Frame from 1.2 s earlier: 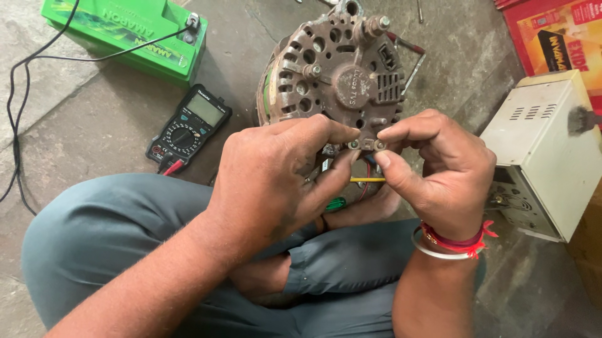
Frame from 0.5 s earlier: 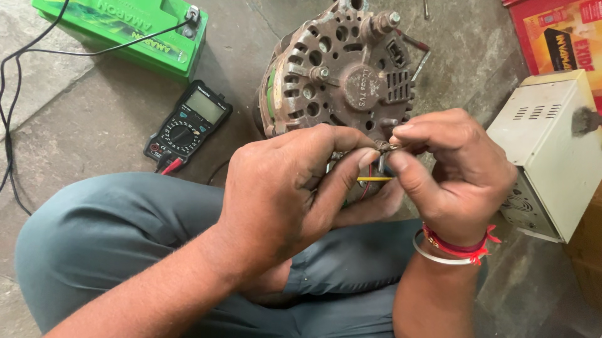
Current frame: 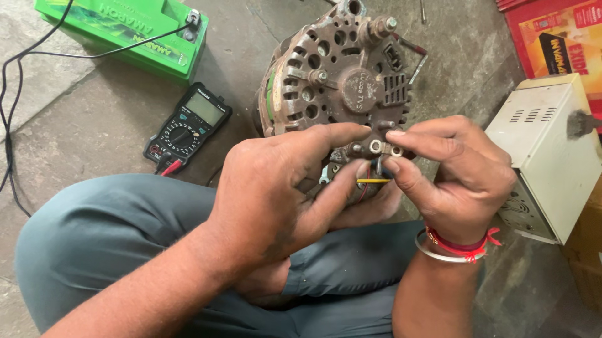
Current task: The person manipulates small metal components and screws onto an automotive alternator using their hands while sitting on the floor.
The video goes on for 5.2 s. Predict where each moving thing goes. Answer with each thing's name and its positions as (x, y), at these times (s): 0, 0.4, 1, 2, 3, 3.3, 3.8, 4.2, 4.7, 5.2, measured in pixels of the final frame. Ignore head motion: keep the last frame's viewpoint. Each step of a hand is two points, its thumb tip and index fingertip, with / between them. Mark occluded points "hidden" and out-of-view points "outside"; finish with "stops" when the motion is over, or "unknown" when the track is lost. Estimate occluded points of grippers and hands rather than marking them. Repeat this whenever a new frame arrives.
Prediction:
small two-hole metal link plate: (386, 148) (383, 152) (407, 168) (383, 147) (385, 153) (375, 152) (400, 158) (389, 164) (377, 172) (386, 151)
left hand: (366, 167)/(364, 129) (363, 168)/(364, 138) (378, 192)/(365, 166) (359, 161)/(363, 135) (366, 168)/(360, 149) (365, 170)/(365, 136) (373, 186)/(368, 153) (379, 185)/(371, 150) (372, 191)/(367, 167) (359, 177)/(357, 142)
right hand: (384, 157)/(402, 132) (385, 157)/(401, 131) (421, 167)/(429, 152) (396, 156)/(406, 134) (392, 155)/(412, 142) (388, 157)/(404, 138) (398, 160)/(421, 140) (394, 179)/(406, 144) (384, 182)/(394, 157) (393, 162)/(405, 138)

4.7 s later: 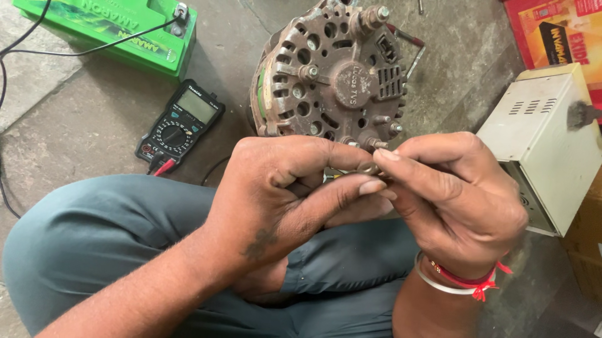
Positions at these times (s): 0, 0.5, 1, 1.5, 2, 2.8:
small two-hole metal link plate: (374, 170) (384, 147) (378, 166) (384, 149) (372, 147) (368, 147)
left hand: (369, 189)/(364, 165) (355, 175)/(353, 139) (359, 178)/(352, 167) (358, 169)/(356, 130) (356, 163)/(361, 130) (352, 160)/(359, 133)
right hand: (381, 179)/(391, 154) (390, 159)/(403, 134) (383, 172)/(397, 148) (389, 152)/(399, 128) (382, 155)/(390, 127) (378, 157)/(384, 128)

